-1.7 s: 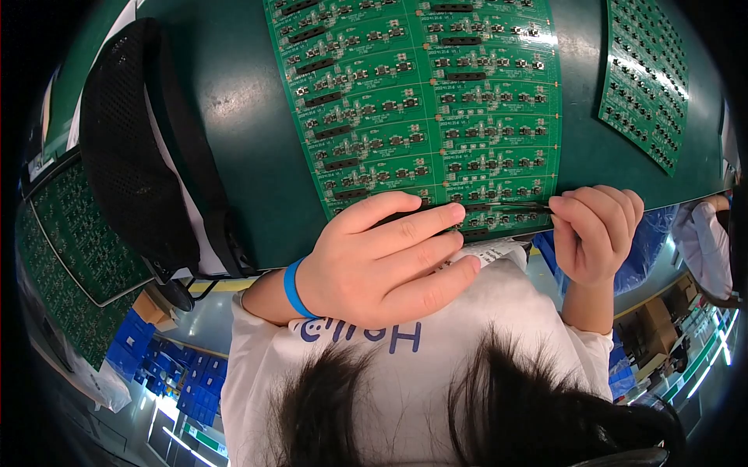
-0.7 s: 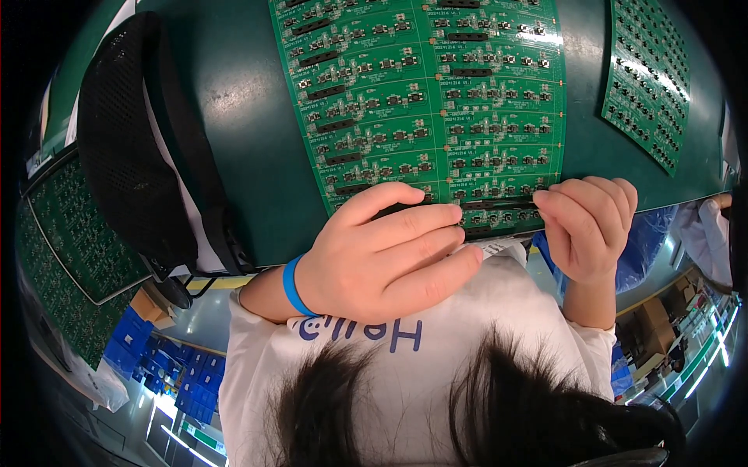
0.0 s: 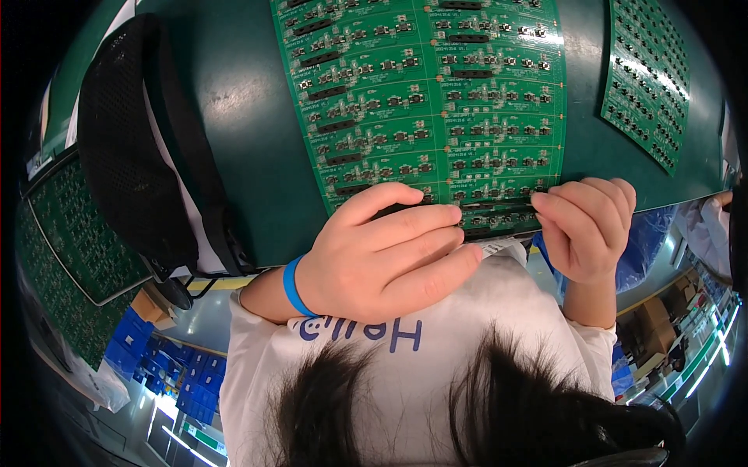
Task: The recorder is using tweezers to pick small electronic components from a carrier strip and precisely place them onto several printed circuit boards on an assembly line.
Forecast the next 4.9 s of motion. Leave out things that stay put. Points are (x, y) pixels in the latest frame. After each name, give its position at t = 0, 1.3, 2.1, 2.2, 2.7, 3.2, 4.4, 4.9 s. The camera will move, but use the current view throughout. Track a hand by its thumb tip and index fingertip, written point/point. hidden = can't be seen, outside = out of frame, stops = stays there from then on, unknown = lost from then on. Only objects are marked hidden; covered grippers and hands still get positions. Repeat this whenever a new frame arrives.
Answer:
black tweezers: (507, 207) (507, 202) (531, 146) (524, 150) (513, 178) (515, 182) hidden hidden
white carrier sheet with black pads: hidden (440, 225) (472, 260) (472, 251) (482, 258) (483, 255) hidden (490, 258)
small black pad strip: hidden (481, 212) (494, 146) (484, 152) (470, 180) (473, 183) hidden hidden
right hand: (543, 211)/(542, 197) (538, 204)/(539, 197) (568, 152)/(571, 143) (558, 156)/(560, 147) (543, 181)/(548, 171) (544, 186)/(548, 174) unknown

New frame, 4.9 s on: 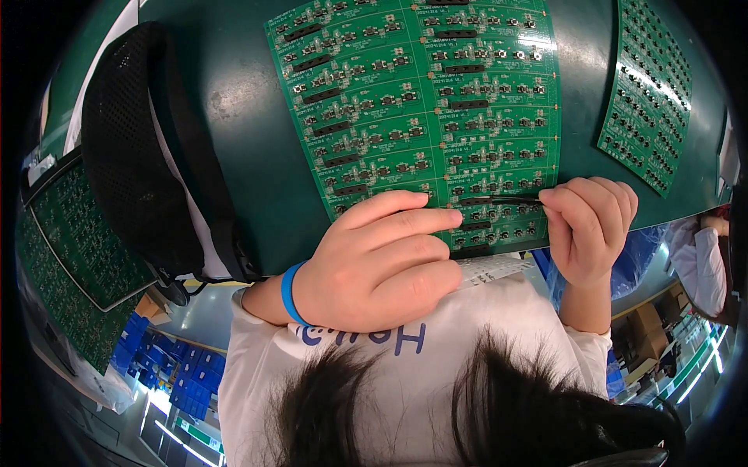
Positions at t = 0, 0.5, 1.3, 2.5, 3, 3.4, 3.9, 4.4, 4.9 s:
left hand: (439, 277)/(443, 275) (435, 272)/(443, 271) (439, 277)/(448, 271) (445, 285)/(451, 272) (445, 282)/(448, 271) (433, 267)/(447, 268) (428, 263)/(442, 265) stops

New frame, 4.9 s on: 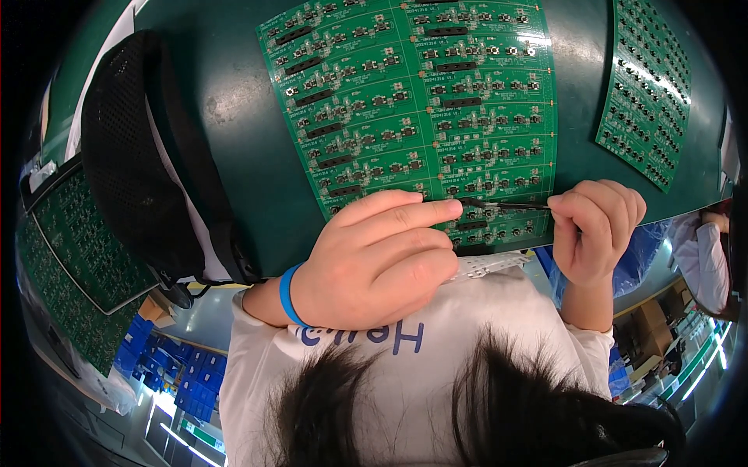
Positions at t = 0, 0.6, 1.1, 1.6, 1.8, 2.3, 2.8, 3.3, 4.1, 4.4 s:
black tweezers: (522, 205) (525, 203) (525, 203) (523, 200) (564, 209) (529, 217) (541, 235) (516, 167) (518, 180) (519, 181)
white carrier sheet with black pads: (483, 266) (484, 268) (485, 269) (482, 266) (470, 264) (438, 240) (452, 256) (466, 257) stops
small black pad strip: hidden hidden hidden hidden hidden hidden (513, 252) (473, 168) (476, 181) (477, 184)
left hand: (432, 260)/(446, 262) (431, 267)/(443, 265) (433, 270)/(443, 266) (429, 263)/(443, 262) (428, 253)/(442, 245) (404, 244)/(378, 188) (414, 247)/(426, 201) (432, 246)/(457, 225) (434, 253)/(457, 238) (436, 254)/(459, 238)
right hand: (548, 205)/(554, 197) (553, 205)/(556, 197) (553, 205)/(556, 197) (555, 201)/(558, 194) (574, 211)/(590, 202) (551, 214)/(562, 210) (566, 219)/(568, 209) (552, 169)/(555, 161) (550, 181)/(552, 170) (549, 183)/(552, 170)

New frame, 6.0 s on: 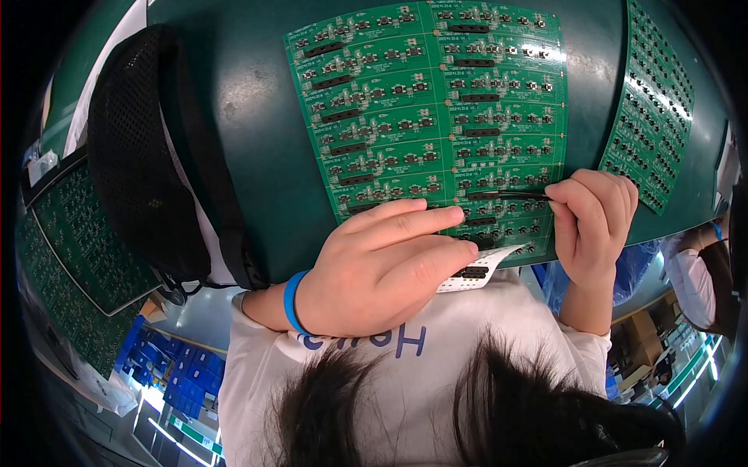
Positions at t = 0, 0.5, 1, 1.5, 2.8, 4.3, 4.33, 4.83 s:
black tweezers: hidden (522, 196) (522, 196) (520, 195) (563, 237) (525, 171) (527, 174) (529, 181)
white carrier sheet with black pads: (472, 271) (473, 271) (471, 271) (471, 271) (452, 254) (467, 276) stops
left hand: (440, 263)/(465, 251) (438, 263)/(467, 251) (437, 264)/(465, 253) (436, 264)/(466, 251) (415, 261)/(416, 215) (425, 276)/(450, 254) (427, 276)/(450, 255) (421, 271)/(445, 250)

